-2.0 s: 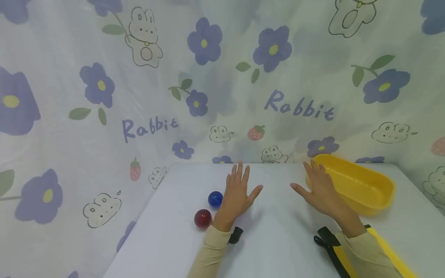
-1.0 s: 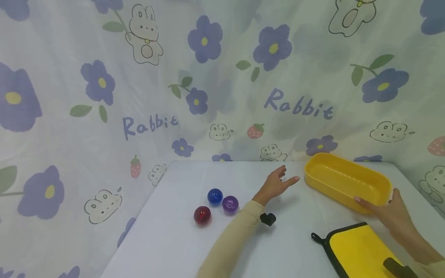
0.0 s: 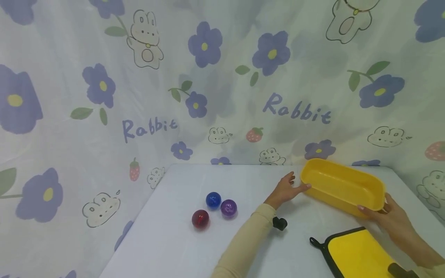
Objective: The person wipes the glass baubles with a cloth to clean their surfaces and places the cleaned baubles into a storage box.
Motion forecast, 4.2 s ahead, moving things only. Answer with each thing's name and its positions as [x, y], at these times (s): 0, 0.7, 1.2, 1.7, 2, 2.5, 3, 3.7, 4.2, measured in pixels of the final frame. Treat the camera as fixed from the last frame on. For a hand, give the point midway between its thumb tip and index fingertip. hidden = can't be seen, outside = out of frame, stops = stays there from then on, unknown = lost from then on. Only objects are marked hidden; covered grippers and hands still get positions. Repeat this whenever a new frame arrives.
yellow plastic storage box: [343, 188] [338, 188] [334, 188] [325, 188] [319, 188] [309, 188] [300, 189] [287, 191] [285, 193]
left hand: [296, 179] [305, 184] [302, 186] [294, 188] [288, 188] [279, 190] [269, 191] [254, 194] [255, 197]
right hand: [364, 196] [360, 197] [354, 197] [344, 197] [338, 196] [326, 197] [317, 195] [306, 197] [303, 199]

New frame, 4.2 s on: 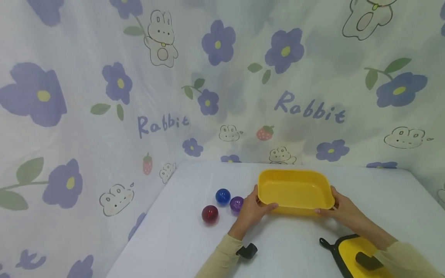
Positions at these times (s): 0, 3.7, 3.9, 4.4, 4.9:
yellow cloth with black trim: [362, 259] [362, 248] [361, 240] [351, 227] [343, 212]
left hand: [264, 194] [213, 188] [204, 197] [204, 211] [209, 210]
right hand: [314, 198] [373, 239] [372, 231] [363, 217] [351, 202]

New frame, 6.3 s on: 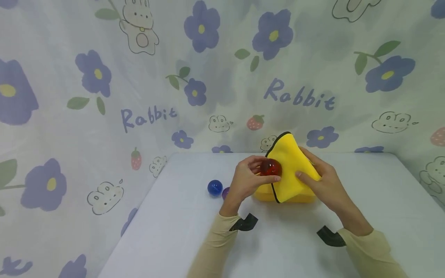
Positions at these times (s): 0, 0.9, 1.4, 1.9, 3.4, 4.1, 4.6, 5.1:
yellow cloth with black trim: [291, 168] [286, 169] [288, 170] [286, 172] [285, 177] [288, 174] [289, 171] [288, 168]
left hand: [266, 168] [268, 167] [272, 170] [270, 167] [272, 170] [269, 165] [272, 169] [276, 175]
right hand: [291, 160] [283, 165] [284, 166] stops

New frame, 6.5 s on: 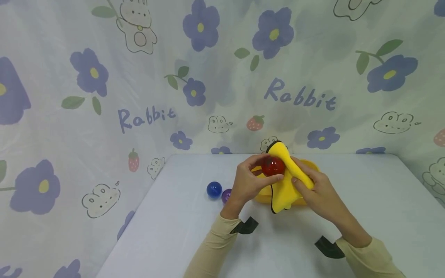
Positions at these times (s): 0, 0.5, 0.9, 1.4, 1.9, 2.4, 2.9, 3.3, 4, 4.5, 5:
yellow cloth with black trim: [288, 177] [291, 170] [291, 169] [290, 168] [288, 175] [288, 180] [291, 178] [290, 170] [291, 172] [288, 178] [290, 179]
red glass bauble: [273, 167] [275, 170] [277, 173] [279, 174] [277, 169] [273, 167] [272, 169] [276, 174] [280, 176] [277, 171] [275, 169]
left hand: [270, 165] [272, 168] [274, 172] [276, 173] [274, 168] [269, 164] [269, 167] [275, 174] [279, 177] [276, 170] [273, 166]

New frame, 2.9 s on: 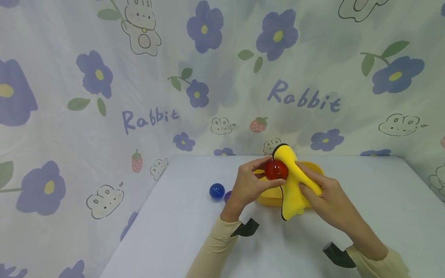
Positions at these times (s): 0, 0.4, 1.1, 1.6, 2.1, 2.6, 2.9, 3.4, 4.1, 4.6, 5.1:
yellow cloth with black trim: [295, 180] [294, 173] [295, 175] [292, 180] [294, 181] [297, 177] [297, 173] [298, 171] [294, 181] [296, 182] [300, 179]
red glass bauble: [276, 171] [280, 177] [284, 179] [281, 173] [279, 171] [280, 171] [283, 176] [287, 179] [282, 172] [281, 171] [282, 176]
left hand: [273, 169] [279, 176] [283, 179] [280, 172] [276, 168] [277, 170] [281, 176] [285, 181] [279, 171] [278, 170] [281, 176]

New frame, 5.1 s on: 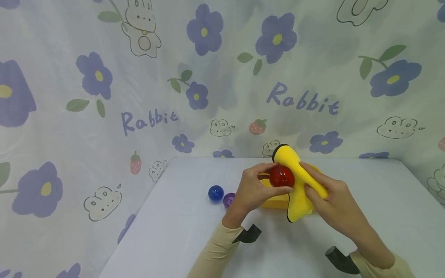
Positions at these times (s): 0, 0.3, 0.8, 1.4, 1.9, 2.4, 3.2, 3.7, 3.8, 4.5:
red glass bauble: [282, 178] [283, 180] [289, 183] [283, 175] [278, 172] [281, 177] [286, 178] [280, 172] [280, 171] [280, 175]
left hand: [280, 177] [283, 182] [287, 186] [281, 174] [276, 171] [280, 177] [282, 179] [278, 171] [277, 170] [278, 175]

